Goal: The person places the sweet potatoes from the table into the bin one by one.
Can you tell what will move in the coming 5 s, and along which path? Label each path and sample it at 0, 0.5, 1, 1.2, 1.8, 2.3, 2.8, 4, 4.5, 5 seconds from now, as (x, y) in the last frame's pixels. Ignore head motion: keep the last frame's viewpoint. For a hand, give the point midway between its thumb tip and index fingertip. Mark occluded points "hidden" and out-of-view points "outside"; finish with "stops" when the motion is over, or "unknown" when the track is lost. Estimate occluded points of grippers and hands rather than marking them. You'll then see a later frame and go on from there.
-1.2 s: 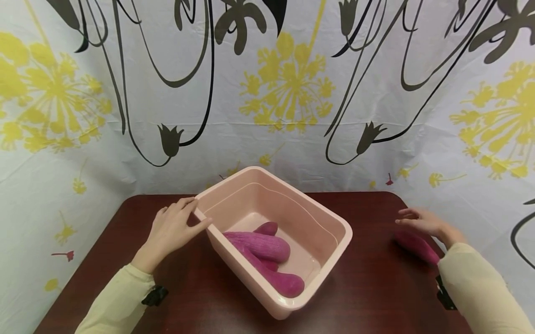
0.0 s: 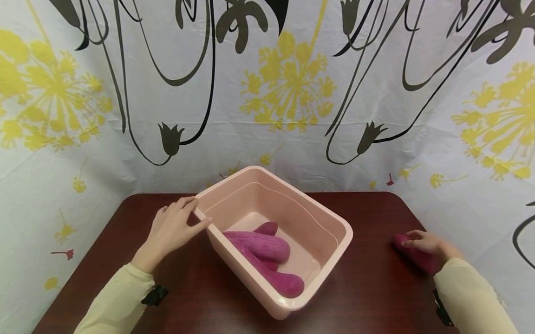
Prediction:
purple sweet potato: (415, 252) (410, 255) (407, 258) (405, 259) (393, 257) (384, 253) (383, 248) (390, 224) (383, 206) (361, 192)
right hand: (411, 239) (407, 242) (405, 245) (403, 246) (389, 244) (379, 240) (377, 236) (379, 212) (371, 193) (351, 180)

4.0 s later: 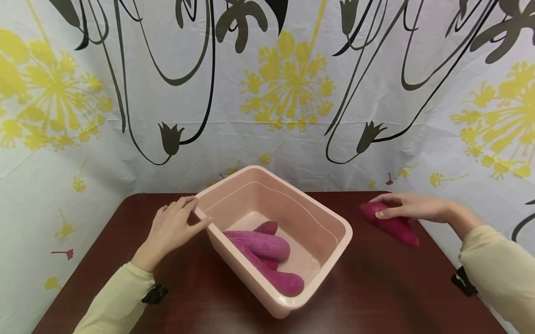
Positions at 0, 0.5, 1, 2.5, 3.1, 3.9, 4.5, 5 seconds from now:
purple sweet potato: (390, 223) (382, 204) (361, 191) (285, 184) (273, 196) (267, 220) (269, 231) (271, 232)
right hand: (378, 211) (371, 193) (350, 179) (275, 175) (263, 188) (258, 214) (260, 229) (261, 229)

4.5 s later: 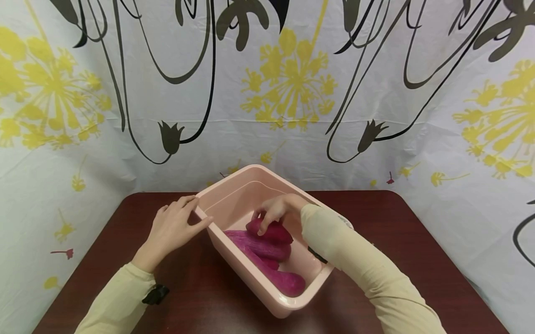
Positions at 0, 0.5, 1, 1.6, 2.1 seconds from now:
right hand: (261, 229) (262, 229) (261, 222) (261, 210) unknown

